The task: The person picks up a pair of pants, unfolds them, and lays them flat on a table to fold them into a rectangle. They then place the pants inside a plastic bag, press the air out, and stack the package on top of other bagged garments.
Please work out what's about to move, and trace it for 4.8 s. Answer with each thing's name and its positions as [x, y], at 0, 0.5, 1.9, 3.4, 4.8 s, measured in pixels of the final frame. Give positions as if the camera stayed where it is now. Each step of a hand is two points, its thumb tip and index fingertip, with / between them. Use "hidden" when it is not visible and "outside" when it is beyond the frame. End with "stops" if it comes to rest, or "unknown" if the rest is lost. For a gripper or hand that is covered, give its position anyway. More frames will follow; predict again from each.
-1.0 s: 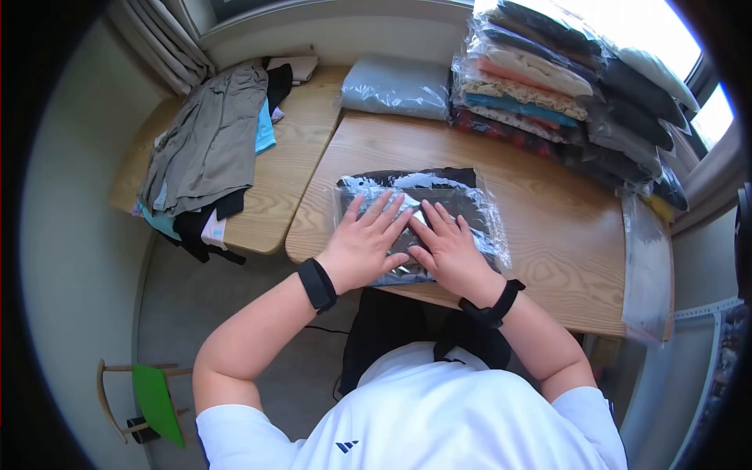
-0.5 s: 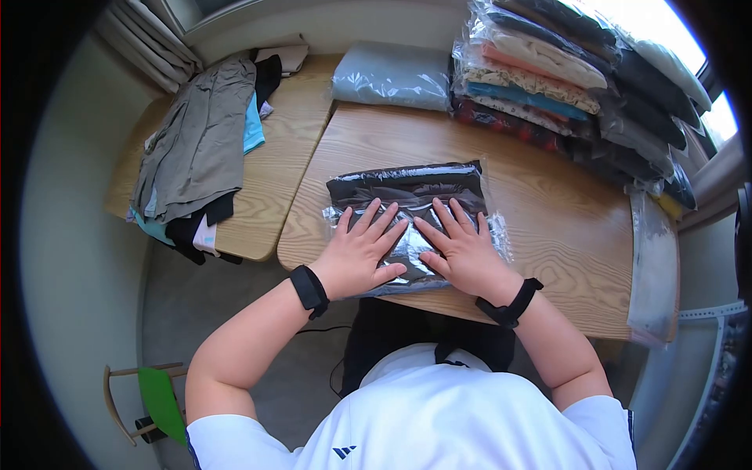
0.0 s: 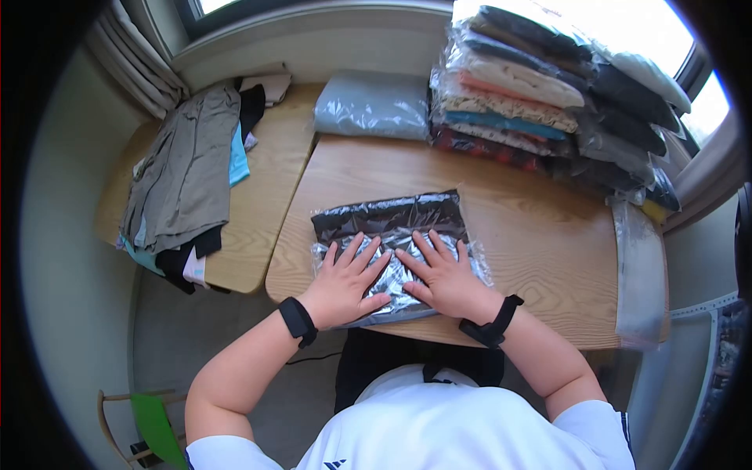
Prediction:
black pants in a clear plastic bag: [394, 255] [396, 259] [395, 264] [432, 273] [536, 21]
left hand: [386, 301]/[385, 254] [377, 300]/[390, 264] [332, 329]/[341, 299] [362, 284]/[353, 285] [484, 1]/outside
right hand: [406, 287]/[402, 252] [412, 299]/[410, 261] [479, 316]/[470, 284] [497, 278]/[493, 281] [578, 68]/[579, 45]

